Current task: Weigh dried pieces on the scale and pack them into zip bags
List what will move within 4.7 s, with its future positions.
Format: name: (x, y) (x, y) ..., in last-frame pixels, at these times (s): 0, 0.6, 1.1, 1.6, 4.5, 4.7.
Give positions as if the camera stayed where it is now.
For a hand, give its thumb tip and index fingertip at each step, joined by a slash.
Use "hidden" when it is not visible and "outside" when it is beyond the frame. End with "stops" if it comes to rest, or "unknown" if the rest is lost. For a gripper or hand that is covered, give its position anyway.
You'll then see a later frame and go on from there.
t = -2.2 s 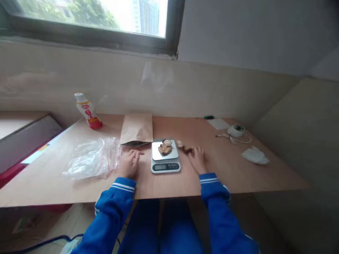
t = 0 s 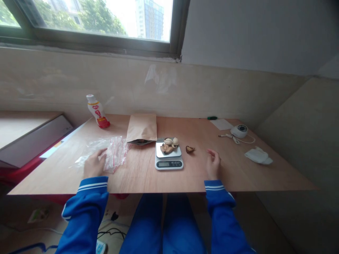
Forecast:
clear zip bag with red seal: hidden (160, 138) (150, 141) (140, 150) (122, 150) hidden
pale round dried piece: (175, 140) (175, 140) (177, 141) (178, 141) (200, 146) (200, 146)
right hand: (210, 155)/(208, 152) (159, 152)/(157, 149) (169, 143)/(166, 142) (177, 141)/(179, 137) (148, 139)/(147, 140) (143, 138)/(147, 138)

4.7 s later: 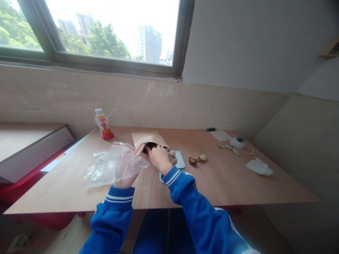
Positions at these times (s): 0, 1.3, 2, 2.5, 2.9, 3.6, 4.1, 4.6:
clear zip bag with red seal: hidden (133, 159) (136, 166) (147, 166) (144, 166) (140, 175) (141, 177) (140, 182)
right hand: (149, 150)/(152, 150) (181, 151)/(183, 149) (179, 155)/(180, 151) (179, 160)/(173, 161) (151, 170)/(155, 166) (152, 172)/(150, 168) (154, 164)/(150, 168) (152, 159)/(149, 166)

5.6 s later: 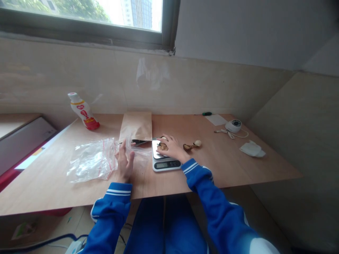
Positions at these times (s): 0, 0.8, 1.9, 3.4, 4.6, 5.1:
flat brown dried slice: (163, 147) (181, 146) (190, 158) hidden hidden (190, 162)
dark-rimmed round dried piece: (164, 140) (180, 140) (186, 151) (185, 149) stops
left hand: (133, 150)/(126, 139) (139, 158)/(130, 140) (140, 155)/(124, 141) unknown
right hand: (158, 151)/(157, 139) (178, 145)/(177, 141) (188, 157)/(182, 153) (181, 163)/(177, 164) (187, 155)/(179, 154) (187, 149)/(183, 147)

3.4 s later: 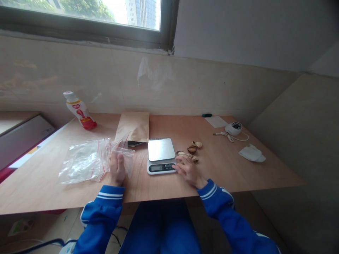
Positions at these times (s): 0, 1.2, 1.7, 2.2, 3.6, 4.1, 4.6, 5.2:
flat brown dried slice: hidden hidden (185, 166) (185, 166) (185, 166) (184, 159) (155, 151) (155, 151)
dark-rimmed round dried piece: (181, 154) (181, 154) (180, 152) (171, 139) (157, 143) stops
right hand: (176, 167)/(173, 167) (183, 158)/(175, 157) (183, 152)/(180, 150) (171, 143)/(171, 139) (170, 149)/(168, 147) (181, 162)/(179, 154) (172, 154)/(169, 147) (186, 161)/(182, 160)

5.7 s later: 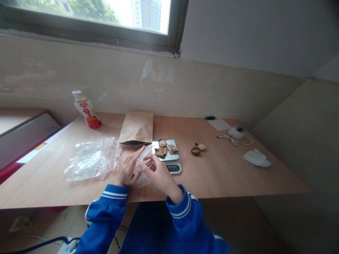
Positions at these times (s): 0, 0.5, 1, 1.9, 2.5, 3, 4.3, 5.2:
clear zip bag with red seal: (143, 166) (145, 166) (137, 154) (136, 154) (135, 155) (134, 156) (129, 153) (151, 161)
flat brown dried slice: (161, 152) (161, 152) (161, 152) (161, 152) (162, 149) (165, 148) (131, 156) (157, 165)
dark-rimmed round dried piece: (163, 143) (163, 143) (163, 143) hidden hidden (166, 142) (129, 148) (152, 158)
beige angular dried piece: (173, 149) (173, 149) (173, 149) (137, 157) (134, 155) (134, 155) (123, 149) (148, 164)
left hand: (141, 168)/(142, 150) (140, 168)/(142, 152) (127, 163)/(131, 146) (127, 159)/(131, 144) (124, 158)/(128, 144) (125, 158)/(129, 144) (123, 162)/(120, 146) (136, 159)/(137, 161)
right hand: (143, 164)/(144, 161) (140, 163)/(145, 158) (169, 152)/(168, 145) (147, 146)/(145, 133) (159, 151)/(157, 143) (159, 149)/(164, 137) (128, 162)/(136, 147) (167, 159)/(163, 157)

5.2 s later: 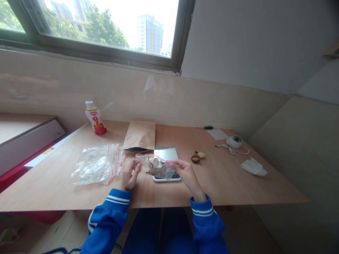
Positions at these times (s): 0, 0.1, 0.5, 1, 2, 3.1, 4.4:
clear zip bag with red seal: (155, 167) (156, 165) (167, 178) stops
flat brown dried slice: (159, 171) (160, 171) (172, 183) stops
dark-rimmed round dried piece: (155, 163) (155, 163) (163, 174) (163, 173) (162, 174) (160, 174) (160, 177)
beige angular dried piece: (151, 169) (152, 169) (159, 183) (158, 181) hidden hidden hidden
left hand: (140, 164)/(140, 167) (141, 165)/(142, 163) (152, 166)/(155, 165) (153, 166)/(155, 165) (151, 169)/(150, 168) (151, 171)/(151, 170) (150, 172)/(151, 170)
right hand: (170, 164)/(165, 162) (171, 164)/(165, 162) (179, 165)/(175, 167) (183, 168)/(178, 170) (185, 170)/(182, 169) (185, 171)/(182, 168) (186, 173)/(184, 167)

